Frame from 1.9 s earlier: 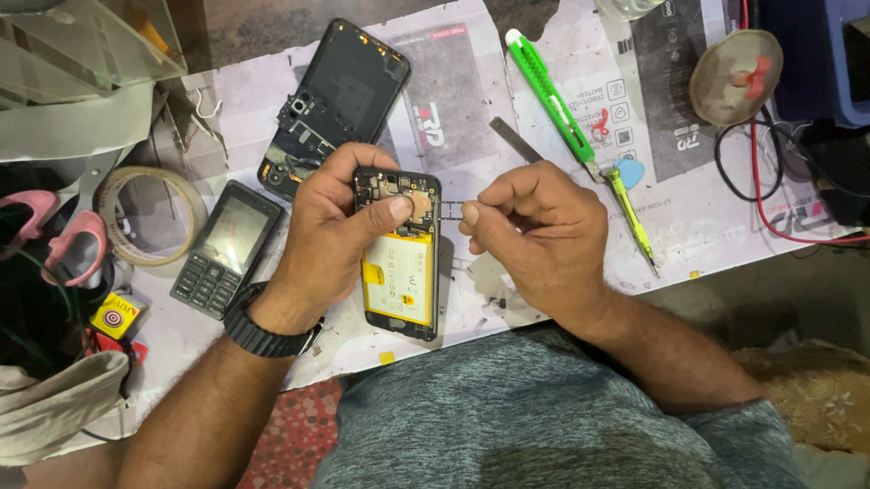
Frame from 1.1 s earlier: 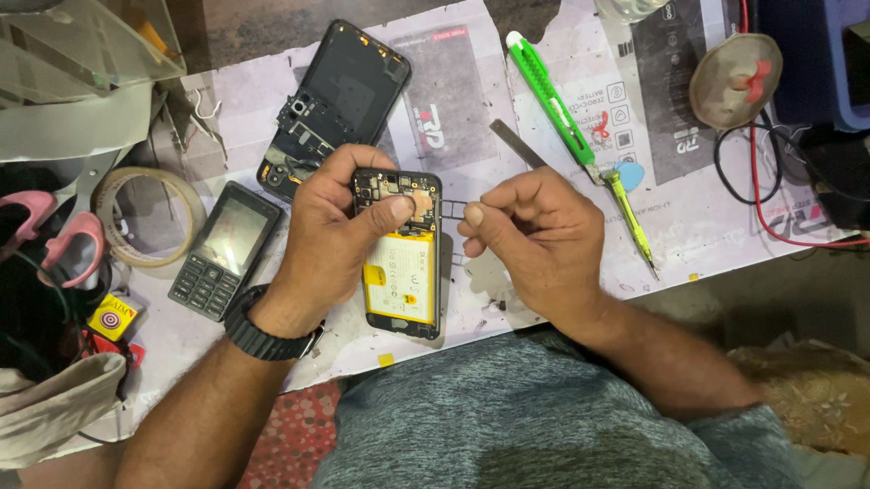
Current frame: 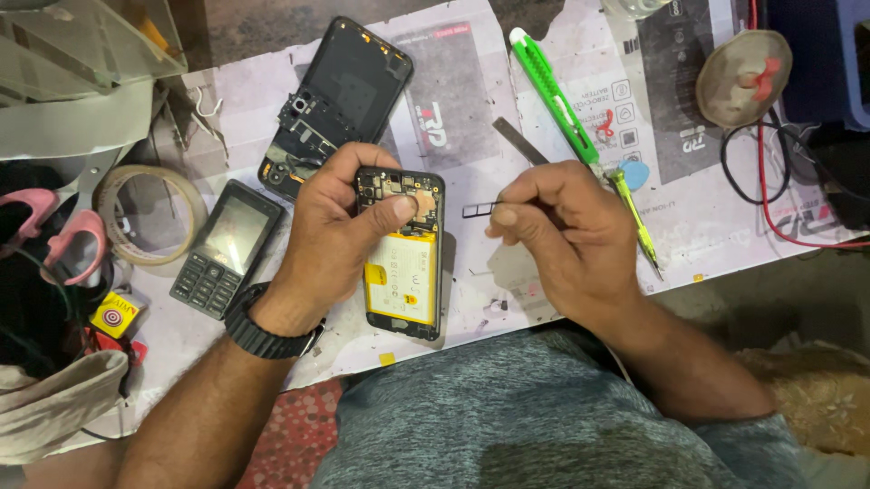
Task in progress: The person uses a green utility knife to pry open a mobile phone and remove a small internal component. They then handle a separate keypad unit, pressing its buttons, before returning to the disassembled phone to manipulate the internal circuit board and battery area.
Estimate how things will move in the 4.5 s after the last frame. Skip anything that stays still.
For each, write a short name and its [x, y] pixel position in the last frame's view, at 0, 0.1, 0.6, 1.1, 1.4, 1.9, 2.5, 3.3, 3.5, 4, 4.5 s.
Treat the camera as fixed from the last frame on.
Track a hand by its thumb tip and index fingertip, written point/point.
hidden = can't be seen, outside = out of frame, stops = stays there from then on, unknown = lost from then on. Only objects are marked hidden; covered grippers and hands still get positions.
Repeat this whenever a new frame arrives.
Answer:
small black SIM card tray: [483, 209] [477, 211] [466, 216] stops
right hand: [503, 210]/[510, 201] [491, 222]/[499, 216] [483, 227]/[490, 210] [477, 218]/[476, 213] [479, 218]/[471, 209] [474, 220]/[469, 211] [479, 223]/[472, 217] [481, 224]/[470, 197] [480, 222]/[474, 206] [483, 215]/[475, 205] [477, 226]/[472, 215]

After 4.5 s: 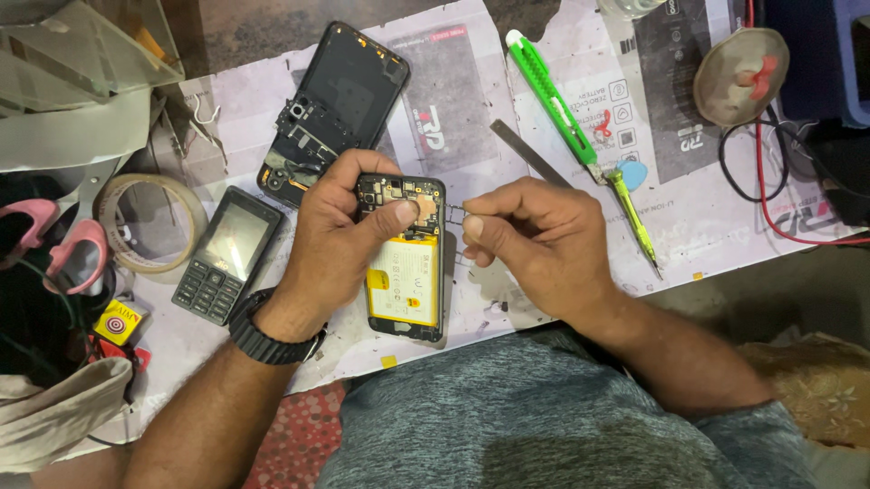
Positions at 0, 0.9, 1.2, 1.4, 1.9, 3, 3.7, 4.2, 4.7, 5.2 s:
opened smartphone with yellow-edged battery: [402, 257] [402, 257] [404, 258] [403, 258] [402, 257] [389, 272] [356, 295] [351, 296] stops
small black SIM card tray: [461, 215] [462, 215] [462, 213] [460, 212] [459, 215] [447, 229] [388, 255] [377, 256] [389, 245] [382, 251]
left hand: [416, 206]/[404, 184] [413, 207]/[404, 184] [416, 207]/[407, 185] [416, 206]/[404, 184] [412, 207]/[403, 182] [400, 217]/[393, 199] [349, 223]/[364, 194] [345, 215]/[357, 194] [339, 216]/[353, 191] [339, 219]/[354, 196]
right hand: [475, 226]/[470, 215] [479, 218]/[471, 208] [477, 216]/[472, 205] [476, 214]/[471, 206] [472, 225]/[467, 214] [463, 240]/[459, 220] [393, 271]/[382, 233] [391, 269]/[391, 245] [406, 254]/[400, 220] [398, 262]/[395, 228]

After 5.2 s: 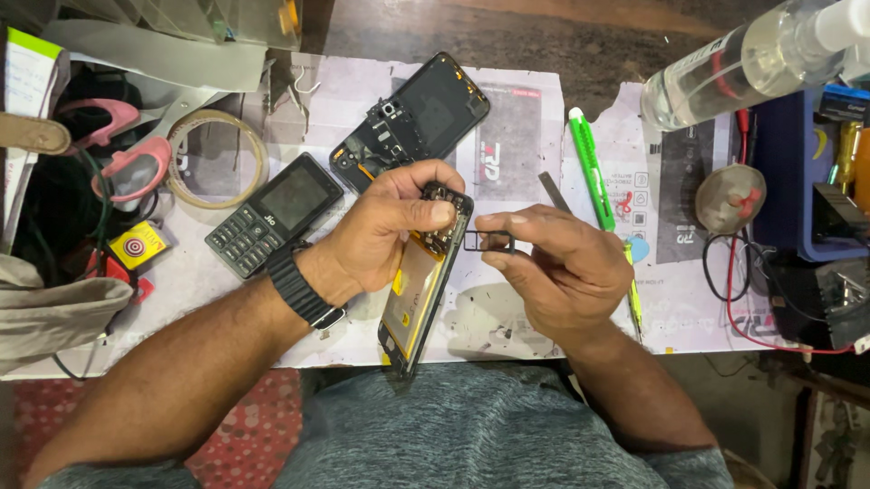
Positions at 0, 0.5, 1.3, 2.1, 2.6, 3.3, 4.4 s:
left hand: [447, 208]/[457, 196] [455, 212]/[459, 197] [465, 224]/[465, 204] [463, 223]/[465, 205] [464, 227]/[466, 204] [455, 217]/[464, 201] [455, 217]/[462, 201]
right hand: [490, 255]/[515, 222] [493, 268]/[494, 240] [489, 248]/[489, 241] [492, 254]/[486, 249] [494, 253]/[488, 255] [478, 261]/[490, 237] [469, 278]/[479, 255]

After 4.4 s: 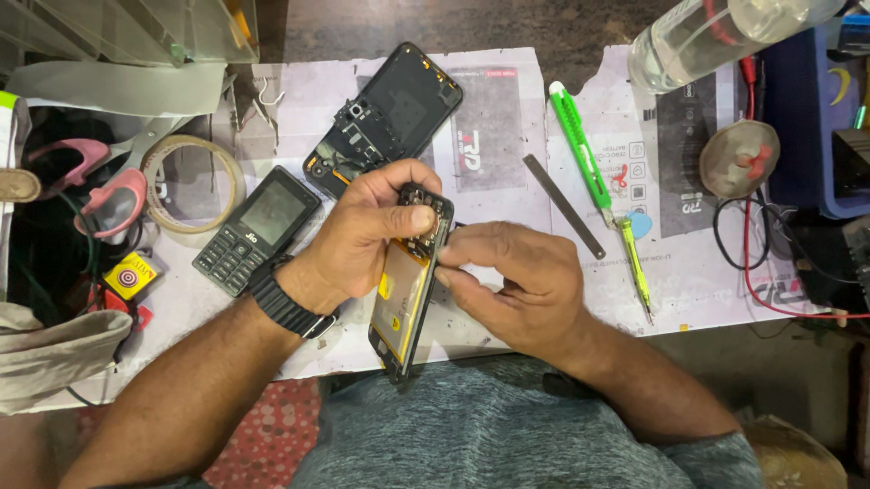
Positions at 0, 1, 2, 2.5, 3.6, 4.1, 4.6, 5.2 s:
opened smartphone with yellow-edged battery: [409, 280] [408, 282] [417, 280] [425, 275] [432, 272] stops
small black SIM card tray: hidden [462, 246] [475, 243] [485, 246] [494, 241] stops
left hand: [426, 213]/[435, 194] [425, 210]/[434, 194] [436, 218]/[439, 196] [447, 222]/[445, 200] [459, 219]/[452, 202] stops
right hand: [444, 276]/[449, 251] [487, 235]/[472, 233] [492, 249]/[493, 236] [502, 252]/[499, 244] [510, 245]/[505, 237] [516, 247]/[511, 244] [517, 265]/[515, 252] [510, 258]/[516, 240]

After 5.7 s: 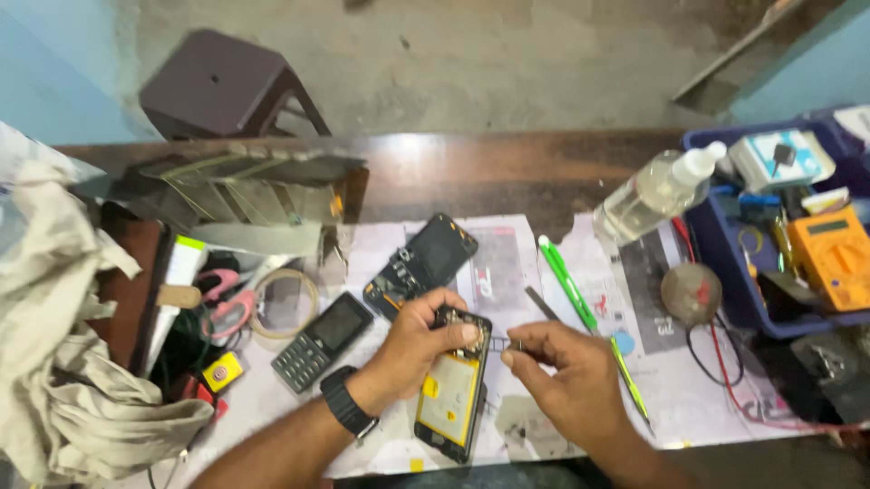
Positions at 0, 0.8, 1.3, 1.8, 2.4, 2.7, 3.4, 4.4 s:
opened smartphone with yellow-edged battery: [453, 384] [445, 323] [447, 330] [452, 329] [452, 338] stops
small black SIM card tray: [504, 344] [499, 284] [499, 286] [505, 282] [505, 293] [506, 297] [510, 305] [505, 315]
left hand: [474, 330]/[468, 320] [466, 270]/[459, 258] [468, 274]/[462, 264] [473, 273]/[467, 264] [469, 281]/[468, 271] [469, 290]/[468, 279] [466, 297]/[464, 283] [466, 296]/[462, 282]
right hand: [509, 359]/[513, 338] [507, 297]/[512, 277] [505, 298]/[508, 277] [509, 290]/[512, 273] [511, 301]/[514, 281] [513, 310]/[517, 281] [513, 317]/[515, 294] [506, 329]/[517, 313]

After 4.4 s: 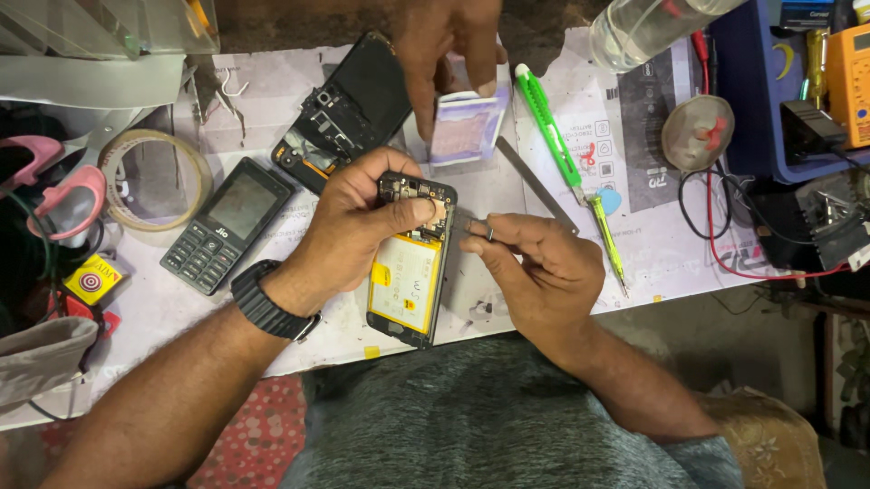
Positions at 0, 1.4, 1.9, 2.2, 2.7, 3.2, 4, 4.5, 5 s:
right hand: [481, 246]/[495, 227] [490, 248]/[499, 224] [494, 248]/[499, 219] [485, 248]/[492, 216] [482, 230]/[485, 205] [480, 232]/[487, 204] [476, 248]/[486, 226] stops

